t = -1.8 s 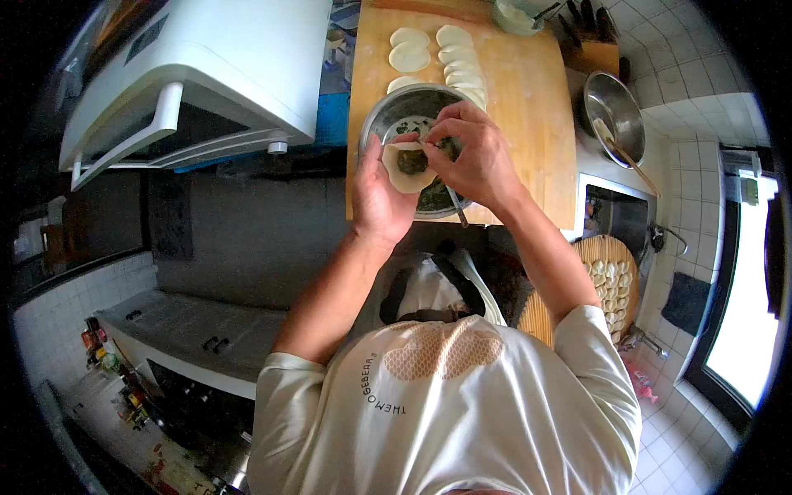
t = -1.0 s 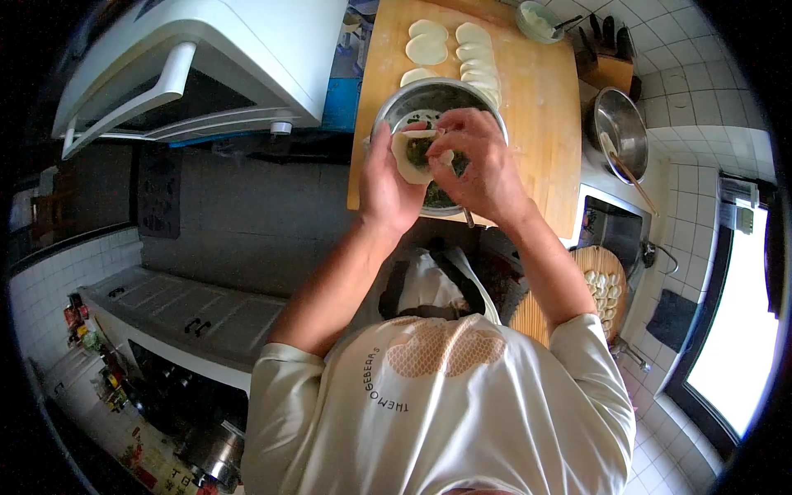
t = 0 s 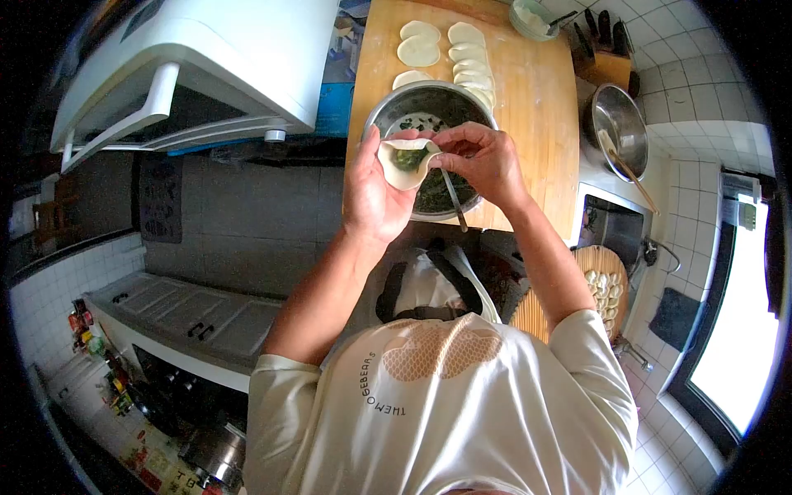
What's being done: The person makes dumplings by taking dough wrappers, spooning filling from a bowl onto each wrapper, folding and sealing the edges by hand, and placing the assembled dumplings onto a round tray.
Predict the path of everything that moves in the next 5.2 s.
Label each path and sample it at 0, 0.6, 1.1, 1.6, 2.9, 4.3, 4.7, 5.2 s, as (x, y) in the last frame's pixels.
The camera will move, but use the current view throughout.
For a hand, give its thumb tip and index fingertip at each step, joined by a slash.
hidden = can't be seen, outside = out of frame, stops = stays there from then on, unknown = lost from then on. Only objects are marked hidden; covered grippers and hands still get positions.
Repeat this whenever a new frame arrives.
dumpling wrapper with green filling: (407, 162) (410, 162) (416, 160) (415, 173) (432, 180) (481, 196) (488, 193) (457, 107)
left hand: (367, 131)/(412, 132) (379, 128)/(418, 133) (387, 125)/(427, 131) (389, 138)/(423, 136) (441, 187)/(449, 157) (479, 145)/(476, 164) (490, 144)/(482, 170) (413, 47)/(483, 102)
right hand: (433, 160)/(438, 143) (437, 160)/(440, 149) (440, 174)/(434, 154) (438, 175)/(430, 157) (451, 191)/(433, 134) (496, 162)/(456, 126) (507, 166)/(465, 123) (514, 104)/(458, 87)

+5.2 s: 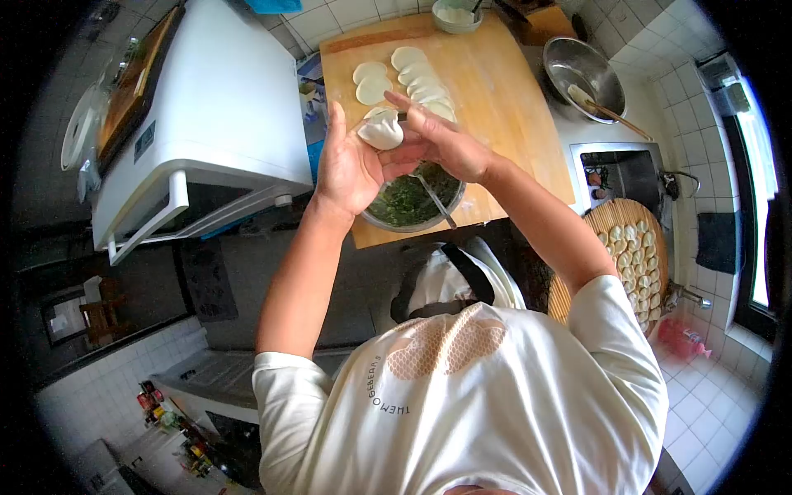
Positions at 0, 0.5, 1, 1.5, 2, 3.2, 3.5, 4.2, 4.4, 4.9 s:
dumpling wrapper with green filling: (381, 130) (397, 164) (397, 171) (397, 178) hidden (609, 314) (602, 308) hidden hidden hidden
left hand: (327, 102)/(404, 115) (330, 129)/(393, 123) (346, 130)/(403, 134) (345, 151)/(404, 149) (351, 147)/(406, 146) (537, 163)/(544, 170) (528, 166)/(539, 171) (400, 159)/(419, 155) (356, 186)/(375, 177) (349, 192)/(368, 183)
right hand: (412, 107)/(382, 113) (392, 185)/(383, 146) (399, 187)/(391, 178) (401, 183)/(390, 168) (401, 189)/(392, 181) (616, 311)/(613, 310) (610, 304)/(608, 305) (452, 103)/(451, 96) (432, 106)/(434, 100) (440, 109)/(444, 106)

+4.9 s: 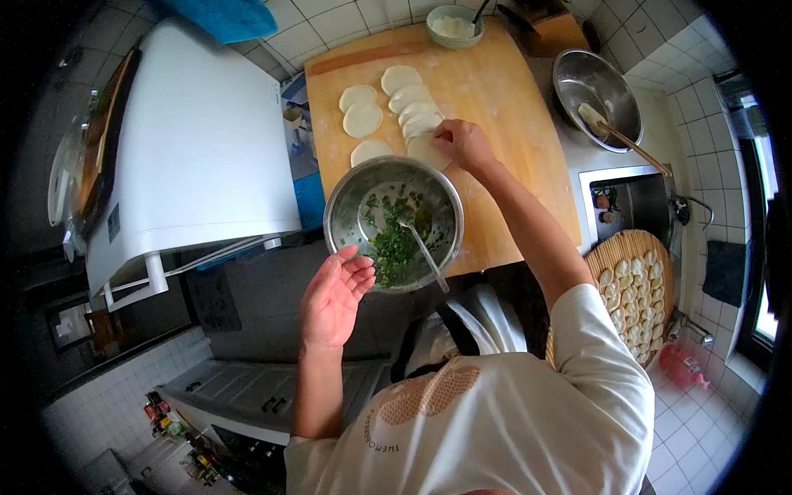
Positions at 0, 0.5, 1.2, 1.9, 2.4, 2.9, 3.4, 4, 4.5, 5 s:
round dough wrapper: (428, 151) (424, 141) (316, 279) (343, 278) (343, 280) (344, 280) (334, 284) (365, 243) (374, 232) (373, 232)
metal filling spoon: (427, 256) (427, 256) (428, 260) (415, 210) (428, 231) (431, 239) (433, 236) (412, 226) (403, 250) (401, 253)
left hand: (330, 265)/(352, 249) (338, 264)/(371, 248) (291, 280)/(295, 250) (318, 272)/(330, 249) (321, 272)/(330, 249) (320, 274)/(331, 251) (307, 278)/(320, 255) (319, 232)/(358, 206) (326, 223)/(370, 201) (328, 223)/(374, 203)
right hand: (436, 144)/(440, 138) (435, 115)/(434, 112) (433, 263)/(419, 264) (412, 222)/(410, 215) (437, 232)/(439, 225) (438, 225)/(436, 231) (455, 218)/(447, 227) (460, 225)/(444, 223) (449, 275)/(432, 268) (439, 277)/(424, 270)

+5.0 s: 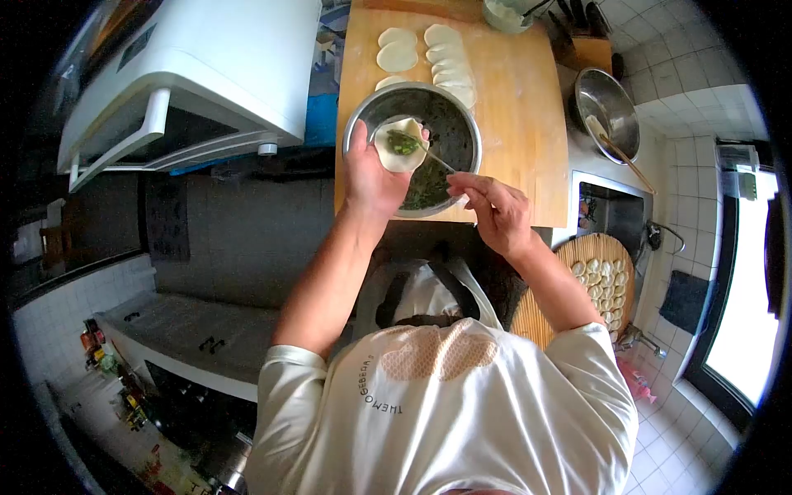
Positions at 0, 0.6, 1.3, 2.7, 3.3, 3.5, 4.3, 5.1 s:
round dough wrapper: (401, 145) (397, 147) (397, 149) (389, 150) (397, 170) (394, 172) (400, 176) (401, 171)
metal filling spoon: (438, 161) (439, 159) (432, 165) (458, 143) (440, 207) stops
left hand: (359, 123)/(410, 119) (357, 121)/(399, 115) (358, 126)/(399, 116) (347, 128)/(392, 121) (352, 144)/(400, 141) (351, 147)/(398, 143) (354, 152)/(399, 153) (362, 144)/(403, 147)
right hand: (471, 192)/(461, 180) (472, 187)/(459, 176) (479, 200)/(462, 191) (490, 179)/(483, 165) (433, 189)/(425, 174) (429, 184)/(426, 169) (424, 173)/(430, 157) (431, 173)/(430, 149)

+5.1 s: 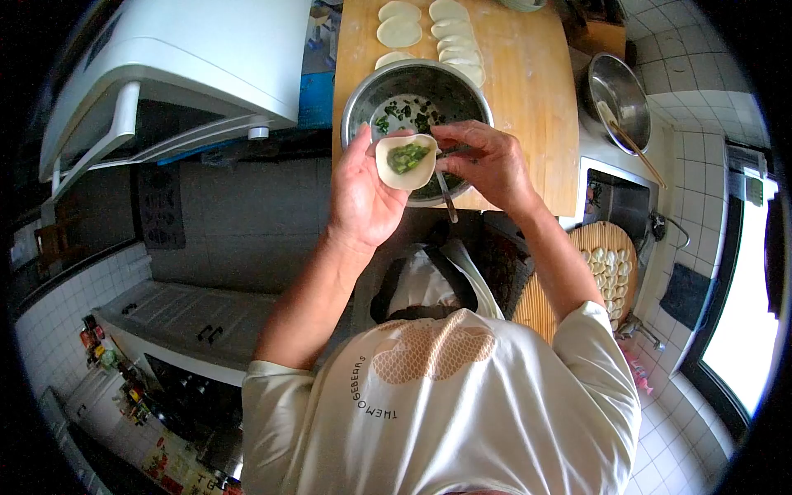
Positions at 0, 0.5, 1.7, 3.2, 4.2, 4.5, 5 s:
round dough wrapper: (406, 160) (414, 153) (415, 156) (446, 144) (474, 193) (473, 208) (471, 167)
left hand: (361, 129)/(408, 132) (419, 163)/(426, 135) (430, 167)/(435, 149) (444, 149)/(453, 136) (476, 140)/(470, 158) (473, 163)/(467, 183) (430, 123)/(488, 152)
right hand: (439, 161)/(438, 135) (446, 148)/(445, 137) (434, 172)/(432, 140) (450, 151)/(429, 104) (489, 154)/(440, 123) (492, 173)/(446, 152) (486, 187)/(488, 111)

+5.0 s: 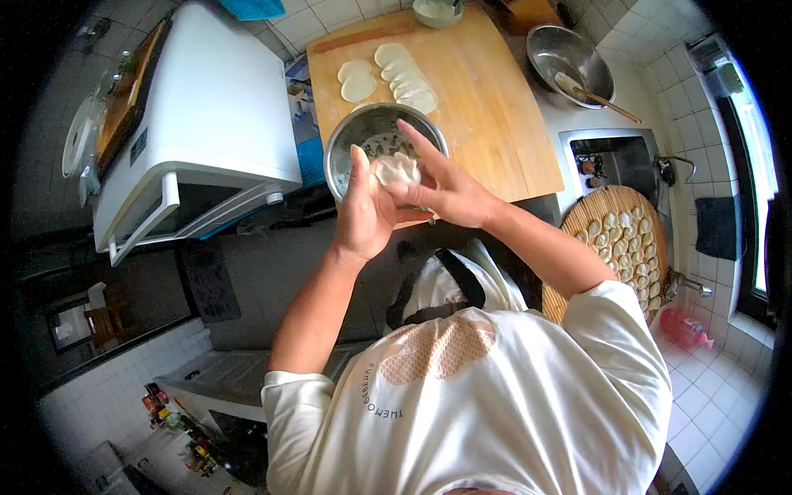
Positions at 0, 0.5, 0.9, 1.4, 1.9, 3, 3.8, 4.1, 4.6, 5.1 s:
round dough wrapper: (396, 170) (403, 193) (438, 198) (479, 204) (515, 211) (603, 312) hidden hidden hidden hidden
round dough wrapper: (417, 101) (417, 101) (417, 101) (417, 101) (417, 101) (417, 101) (412, 104) (414, 87) (361, 138) (312, 172)
metal filling spoon: (431, 220) (431, 220) (431, 220) (431, 220) (431, 220) (431, 220) (431, 220) (431, 220) (431, 220) (414, 195)
left hand: (350, 151)/(411, 155) (336, 158)/(399, 148) (346, 156)/(404, 153) (366, 157)/(427, 164) (461, 147)/(498, 171) (508, 184)/(522, 195) (374, 215)/(393, 206) (368, 205)/(388, 195) (356, 144)/(362, 129) (312, 185)/(306, 163)
right hand: (402, 178)/(404, 126) (400, 210)/(392, 180) (405, 204)/(400, 195) (414, 213)/(406, 201) (491, 215)/(491, 201) (613, 309)/(612, 310) (404, 97)/(403, 90) (422, 74)/(421, 75) (401, 134)/(382, 110) (438, 210)/(414, 208)

